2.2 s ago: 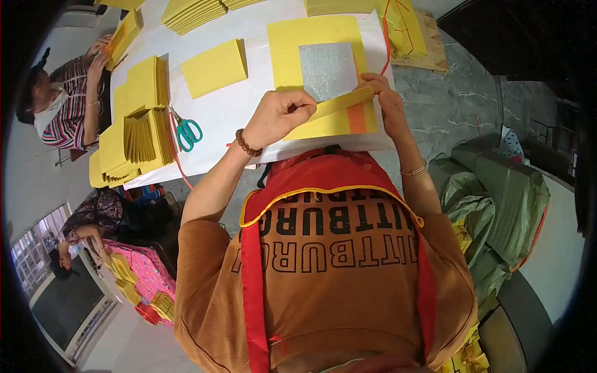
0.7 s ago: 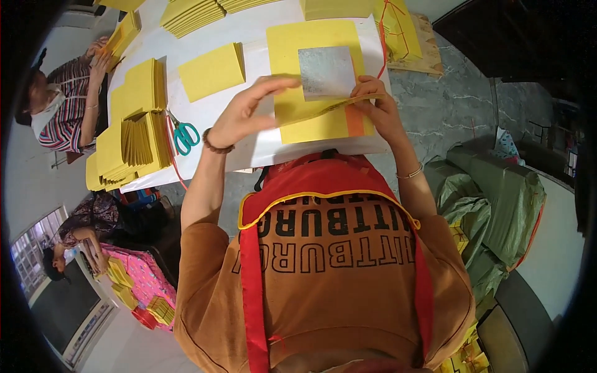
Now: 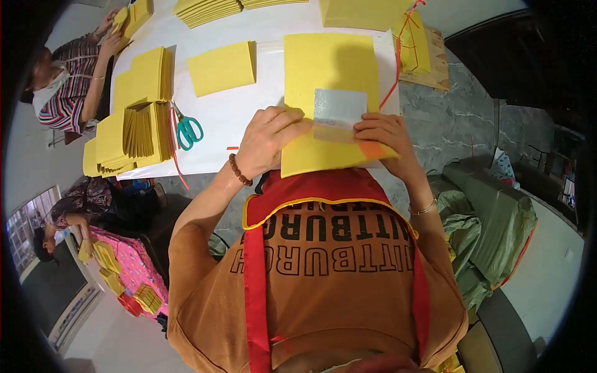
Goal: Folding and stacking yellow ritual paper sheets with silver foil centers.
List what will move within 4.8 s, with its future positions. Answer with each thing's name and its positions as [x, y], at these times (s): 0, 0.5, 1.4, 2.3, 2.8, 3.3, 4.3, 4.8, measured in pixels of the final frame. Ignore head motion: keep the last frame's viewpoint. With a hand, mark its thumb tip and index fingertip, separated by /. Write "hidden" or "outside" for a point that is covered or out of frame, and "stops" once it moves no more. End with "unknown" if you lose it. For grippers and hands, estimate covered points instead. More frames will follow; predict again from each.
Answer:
yellow paper sheets with silver foil: [334, 117] [336, 85] [335, 82] [330, 88] [216, 70] [227, 69] stops
left hand: [298, 142]/[311, 125] [302, 91]/[296, 96] [341, 107]/[343, 77] [340, 120]/[351, 97] [226, 85]/[234, 63] [230, 90]/[239, 66] [299, 113]/[302, 80] [324, 149]/[337, 131]
right hand: [367, 147]/[361, 137] [371, 113]/[380, 89] [365, 107]/[365, 95] [371, 128]/[379, 93] [386, 122]/[399, 93] [387, 126]/[386, 110] [374, 118]/[373, 105] [375, 118]/[371, 105]

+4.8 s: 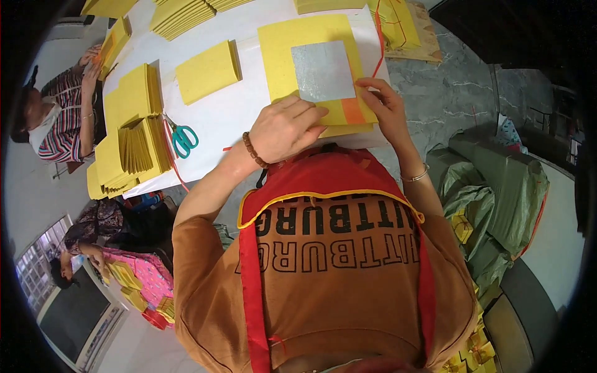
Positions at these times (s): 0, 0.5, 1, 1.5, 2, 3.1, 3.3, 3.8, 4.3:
yellow paper sheets with silver foil: [315, 72] [315, 71] [315, 71] [315, 70] [314, 68] [315, 68] [313, 69] [314, 72] [318, 84]
left hand: [315, 134]/[326, 113] [318, 125]/[315, 119] [307, 107]/[308, 109] [304, 109]/[306, 112] [316, 134]/[336, 121] [309, 118]/[317, 92] [312, 123]/[324, 105] [282, 111]/[298, 89] [286, 106]/[282, 105]
right hand: [364, 94]/[358, 83] [364, 92]/[357, 83] [363, 105]/[360, 89] [359, 109]/[356, 87] [362, 106]/[360, 91] [357, 97]/[358, 89] [356, 103]/[355, 89] [357, 111]/[350, 98] [355, 112]/[350, 103]

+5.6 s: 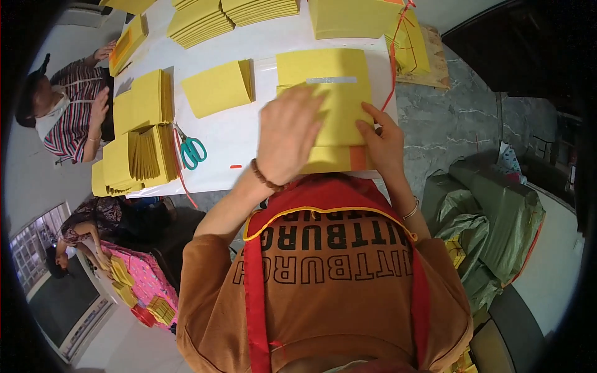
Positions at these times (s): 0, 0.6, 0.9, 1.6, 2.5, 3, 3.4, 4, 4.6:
yellow paper sheets with silver foil: [326, 115] [327, 115] [325, 114] [224, 88] [218, 86] stops
left hand: [317, 122]/[312, 92] [340, 146]/[344, 111] [334, 141]/[343, 111] [227, 107]/[236, 84] [320, 166]/[334, 143] [327, 172]/[332, 151] [325, 151]/[322, 146] [320, 143]/[321, 144] [321, 140]/[321, 144]
right hand: [359, 124]/[363, 107] [343, 160]/[348, 129] [378, 133]/[373, 106] [398, 120]/[384, 109] [366, 128]/[361, 120] [366, 126]/[361, 120] [368, 125]/[362, 118] [372, 120]/[362, 117] [385, 120]/[364, 118]

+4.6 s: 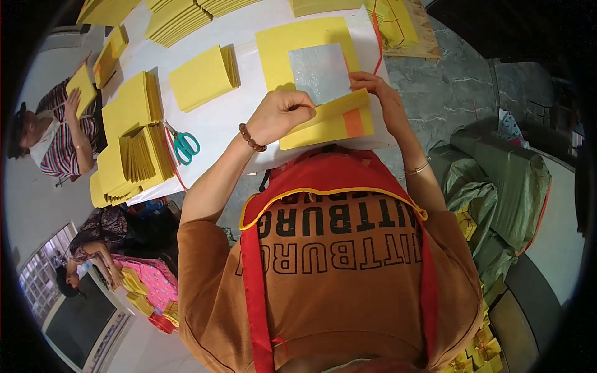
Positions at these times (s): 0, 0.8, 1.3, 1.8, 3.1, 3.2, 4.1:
yellow paper sheets with silver foil: [314, 77] [315, 107] [313, 90] [311, 88] [312, 86] [311, 86] [202, 80]
left hand: [311, 113]/[311, 117] [283, 142]/[287, 122] [280, 113]/[281, 109] [279, 107]/[276, 112] [330, 123]/[329, 84] [330, 125]/[330, 86] [209, 93]/[213, 70]
right hand: [375, 84]/[353, 86] [361, 134]/[354, 126] [351, 100]/[352, 81] [349, 96]/[349, 83] [339, 119]/[337, 89] [339, 120]/[337, 90] [357, 90]/[351, 78]

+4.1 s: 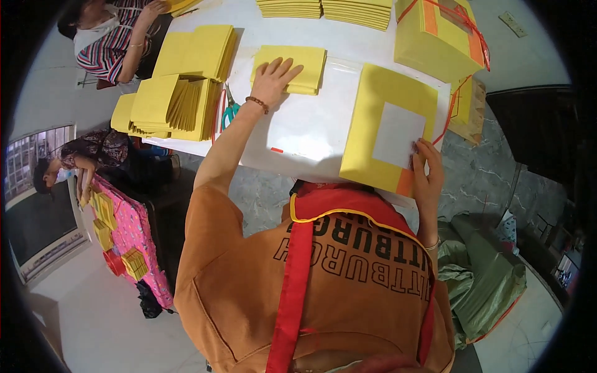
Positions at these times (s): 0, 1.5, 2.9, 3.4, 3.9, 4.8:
yellow paper sheets with silver foil: [391, 129] [391, 129] [391, 131] [393, 132] [393, 153] [392, 132]
left hand: [284, 82]/[301, 64] [376, 185]/[385, 174] [382, 151]/[379, 154] [348, 157]/[379, 142] [352, 157]/[357, 149] [360, 125]/[355, 120]
right hand: [418, 156]/[419, 144] [420, 151]/[415, 144] [407, 166]/[414, 147] [411, 161]/[416, 152] [412, 186]/[413, 173] [414, 154]/[420, 138]

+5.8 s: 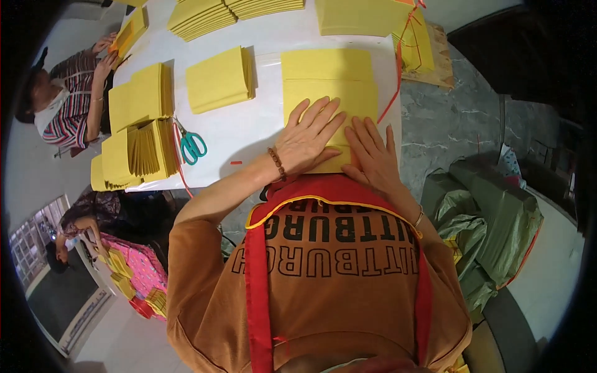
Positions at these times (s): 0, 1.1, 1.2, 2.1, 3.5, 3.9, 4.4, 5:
yellow paper sheets with silver foil: [331, 112] [225, 80] [225, 79] [217, 76] stops
yellow paper sheets with silver foil: hidden [331, 108] [331, 108] [331, 108] [333, 114] [336, 132] [337, 114] [334, 112]
left hand: [336, 151]/[343, 115] [230, 99]/[237, 75] [230, 101]/[238, 74] [324, 168]/[335, 147] [296, 135]/[313, 120] [307, 159]/[311, 145] [307, 118]/[307, 111] [332, 135]/[330, 97]
right hand: [343, 166]/[349, 129] [390, 127]/[379, 119] [386, 128]/[377, 119] [369, 132]/[366, 126] [365, 144]/[366, 128] [362, 163]/[359, 146] [368, 135]/[373, 110] [365, 129]/[364, 113]

